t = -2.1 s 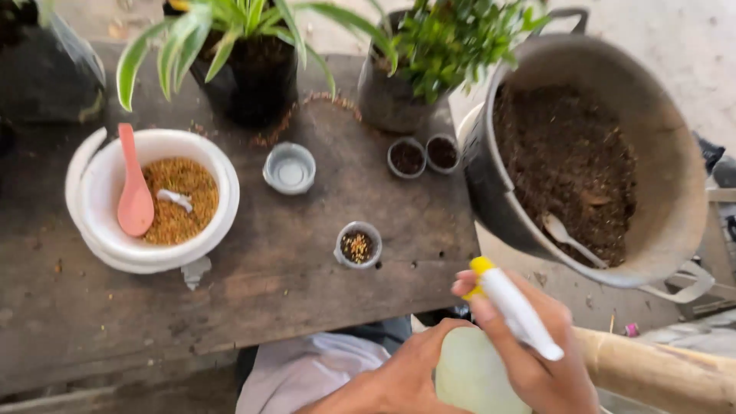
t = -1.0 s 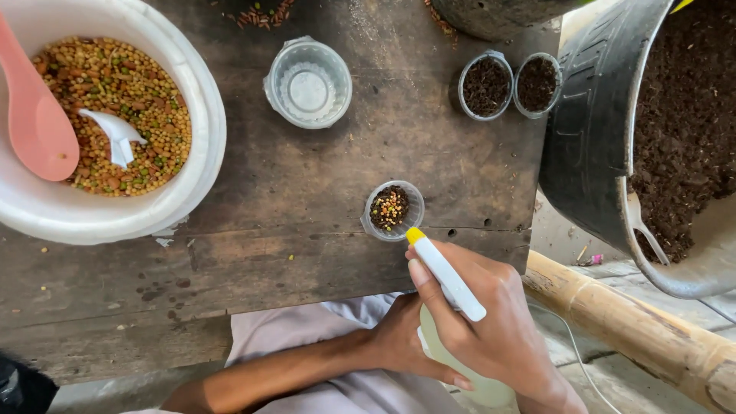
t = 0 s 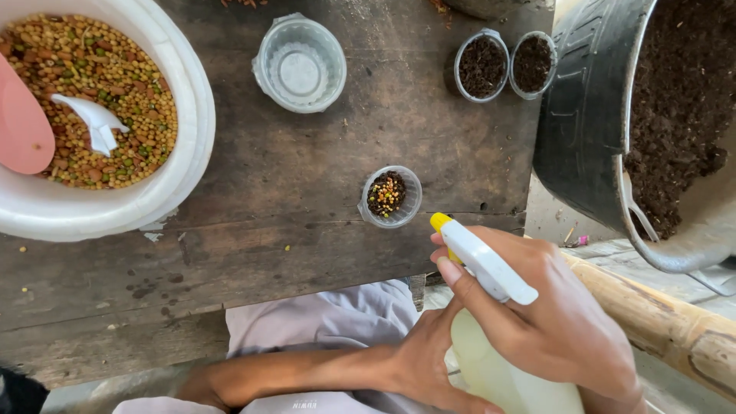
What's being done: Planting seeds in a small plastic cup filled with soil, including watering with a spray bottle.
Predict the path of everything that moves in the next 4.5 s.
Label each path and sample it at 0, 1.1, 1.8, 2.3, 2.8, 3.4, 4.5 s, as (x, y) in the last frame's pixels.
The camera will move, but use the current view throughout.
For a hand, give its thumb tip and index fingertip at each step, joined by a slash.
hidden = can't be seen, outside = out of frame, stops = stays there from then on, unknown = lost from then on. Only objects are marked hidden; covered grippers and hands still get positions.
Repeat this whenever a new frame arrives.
spray bottle with white and yellow trigger: (504, 351) (502, 347) (571, 299) (522, 156) (472, 34) outside outside
small plastic cup with soil and seeds: (390, 197) (390, 197) (390, 197) (377, 219) (385, 214) (392, 218) (390, 220)
stack of empty clear plastic cups: (299, 66) (299, 66) (299, 66) (299, 66) (299, 66) (299, 66) (252, 146)
left hand: (494, 403)/(491, 288) (490, 412)/(488, 293) (417, 236)/(387, 165) (392, 239)/(375, 193) (400, 235)/(390, 187) (410, 252)/(404, 192) (281, 180)/(204, 134)
right hand: (444, 270)/(437, 259) (439, 261)/(432, 248) outside (714, 130)/outside outside unknown

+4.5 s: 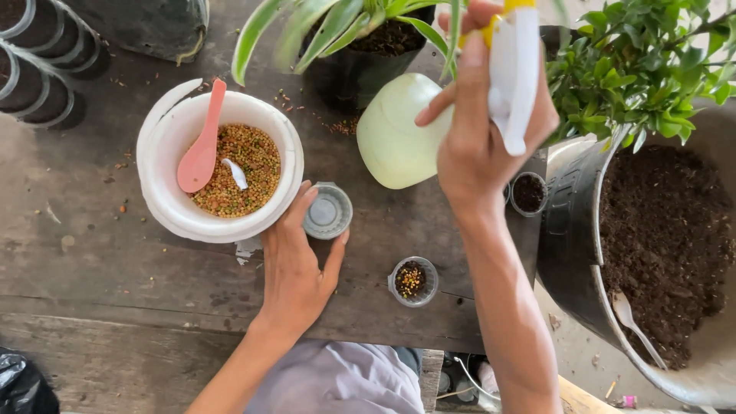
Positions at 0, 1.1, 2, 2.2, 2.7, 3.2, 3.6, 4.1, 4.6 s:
spray bottle with white and yellow trigger: (428, 121) (352, 122) (445, 163) stops
small plastic cup with soil and seeds: (413, 282) (413, 282) (413, 282) (416, 286) (554, 345) (564, 353) (571, 345) stops
white plastic spoon: (634, 325) (634, 325) (634, 325) (634, 325) (653, 335) (607, 322) (629, 327) (602, 295) (669, 329)
left hand: (342, 233)/(311, 193) (342, 244)/(307, 197) (409, 326)/(388, 268) (426, 308)/(421, 254) (564, 376)/(583, 335) (582, 369)/(579, 335) (595, 362)/(583, 323) (594, 355)/(588, 320) (597, 354)/(592, 319)
right hand: (475, 47)/(473, 16) (408, 92)/(390, 65) (566, 271)/(602, 234) (557, 323)/(564, 305) (725, 391)/(725, 377) (652, 342)/(651, 341) (665, 344)/(670, 349) (642, 302)/(630, 295) (722, 347)/(722, 339)

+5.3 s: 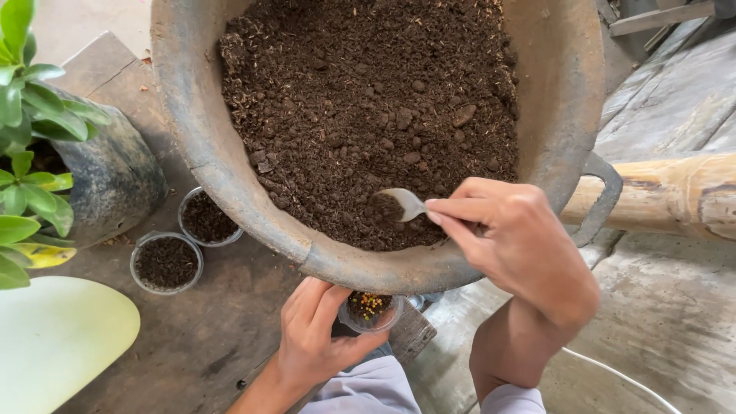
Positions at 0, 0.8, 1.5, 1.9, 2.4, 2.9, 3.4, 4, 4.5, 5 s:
white plastic spoon: (416, 207) (445, 296) (408, 328) (397, 324) (442, 214) (432, 184) (446, 187) (407, 222) (405, 229) (415, 223)
right hand: (432, 221)/(421, 208) (473, 307)/(474, 310) (468, 345)/(445, 346) (439, 347)/(431, 335) (460, 224)/(453, 218) (444, 194)/(440, 187) (466, 207)/(465, 193) (430, 242)/(419, 225) (426, 247)/(419, 234) (439, 242)/(430, 225)

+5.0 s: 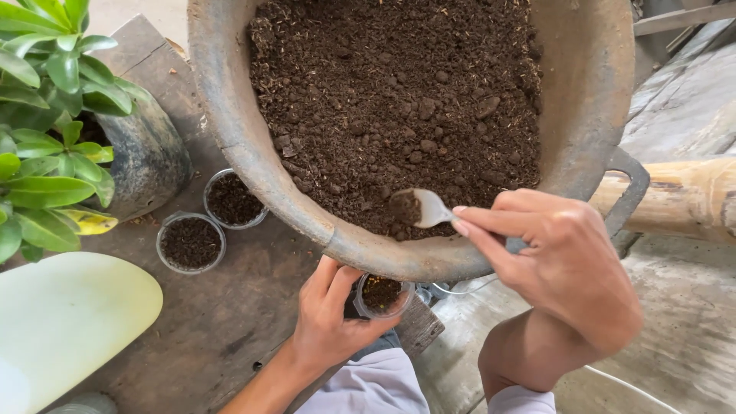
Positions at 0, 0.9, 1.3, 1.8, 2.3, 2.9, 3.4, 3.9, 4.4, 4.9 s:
small plastic cup with soil and seeds: (383, 294) (387, 318) (386, 330) (334, 343) (337, 341) (341, 359) (388, 304) (300, 133) (276, 87) (275, 86)
white plastic spoon: (438, 212) (430, 211) (411, 225) (430, 291) (394, 413) outside outside (458, 107) (443, 82) (378, 13)
left hand: (402, 295)/(371, 269) (407, 319)/(384, 293) (404, 327)/(390, 305) (360, 356)/(315, 319) (364, 353)/(325, 319) (385, 371)/(352, 310) (419, 317)/(383, 245) (342, 141)/(298, 83) (305, 126)/(247, 7) (304, 86)/(261, 36)
right hand: (461, 231)/(452, 215) (450, 223)/(442, 208) (432, 235)/(420, 223) (458, 304)/(453, 295) outside outside outside (490, 110)/(479, 96) (465, 103)/(456, 90) (424, 17)/(400, 19)

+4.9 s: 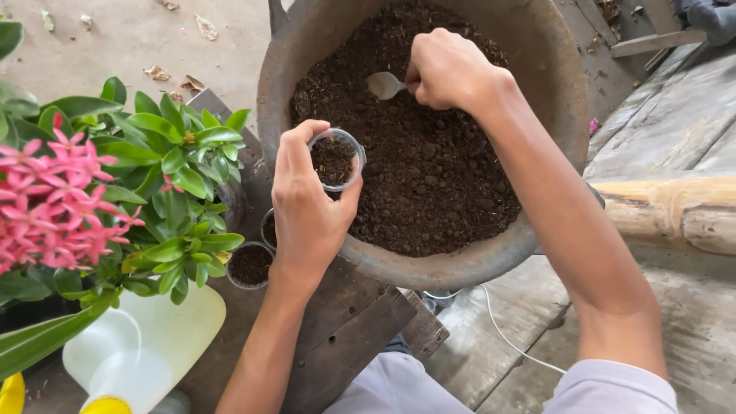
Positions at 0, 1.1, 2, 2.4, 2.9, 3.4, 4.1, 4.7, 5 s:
small plastic cup with soil and seeds: (335, 160) (353, 162) (350, 160) (350, 159) (377, 199) (375, 206) stops
white plastic spoon: (393, 85) (445, 193) (413, 178) (437, 187) (459, 182) (413, 211) (399, 205) (394, 206) (392, 207)
left hand: (353, 158)/(327, 130) (369, 168)/(349, 124) (368, 168)/(337, 125) (363, 173)/(340, 127) (400, 212)/(370, 178) (390, 226)/(365, 184) (388, 222)/(363, 183) (397, 212)/(366, 181) (404, 210)/(364, 182)
right hand: (429, 89)/(410, 88) (464, 208)/(454, 192) (428, 186)/(420, 178) (455, 198)/(444, 189) (482, 194)/(472, 186) (436, 222)/(425, 217) (416, 210)/(413, 208) (405, 206)/(401, 206) (406, 204)/(399, 206)

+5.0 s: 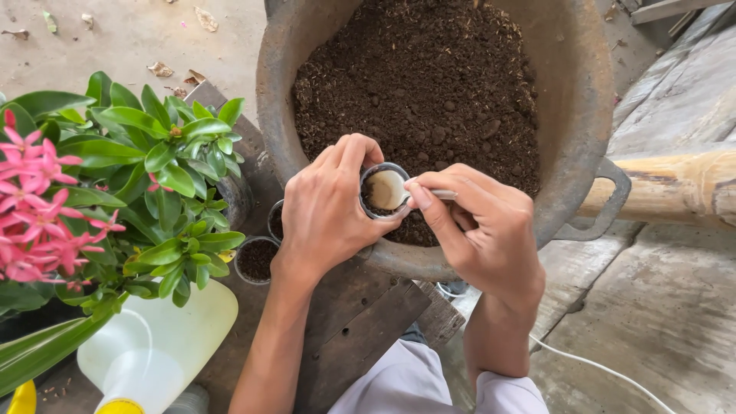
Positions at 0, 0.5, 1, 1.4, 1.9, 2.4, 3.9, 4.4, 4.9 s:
small plastic cup with soil and seeds: (384, 191) (381, 188) (383, 187) (384, 187) (387, 185) (374, 174) (374, 178) (374, 180) (375, 202)
white plastic spoon: (404, 192) (443, 186) (412, 186) (470, 179) (426, 200) (484, 163) (468, 194) (463, 192) (426, 209)
left hand: (416, 195)/(373, 167) (400, 208)/(376, 157) (400, 197)/(373, 165) (406, 198)/(388, 163) (404, 201)/(396, 155) (401, 176)/(368, 142) (405, 179)/(377, 155) (373, 210)/(379, 141) (402, 209)/(371, 180)
right hand: (419, 188)/(411, 191) (478, 178)/(465, 176) (439, 181)/(425, 183) (506, 176)/(492, 174) (447, 214)/(439, 208) (496, 161)/(487, 168) (493, 195)/(478, 195) (502, 193)/(485, 191) (450, 223)/(441, 220)

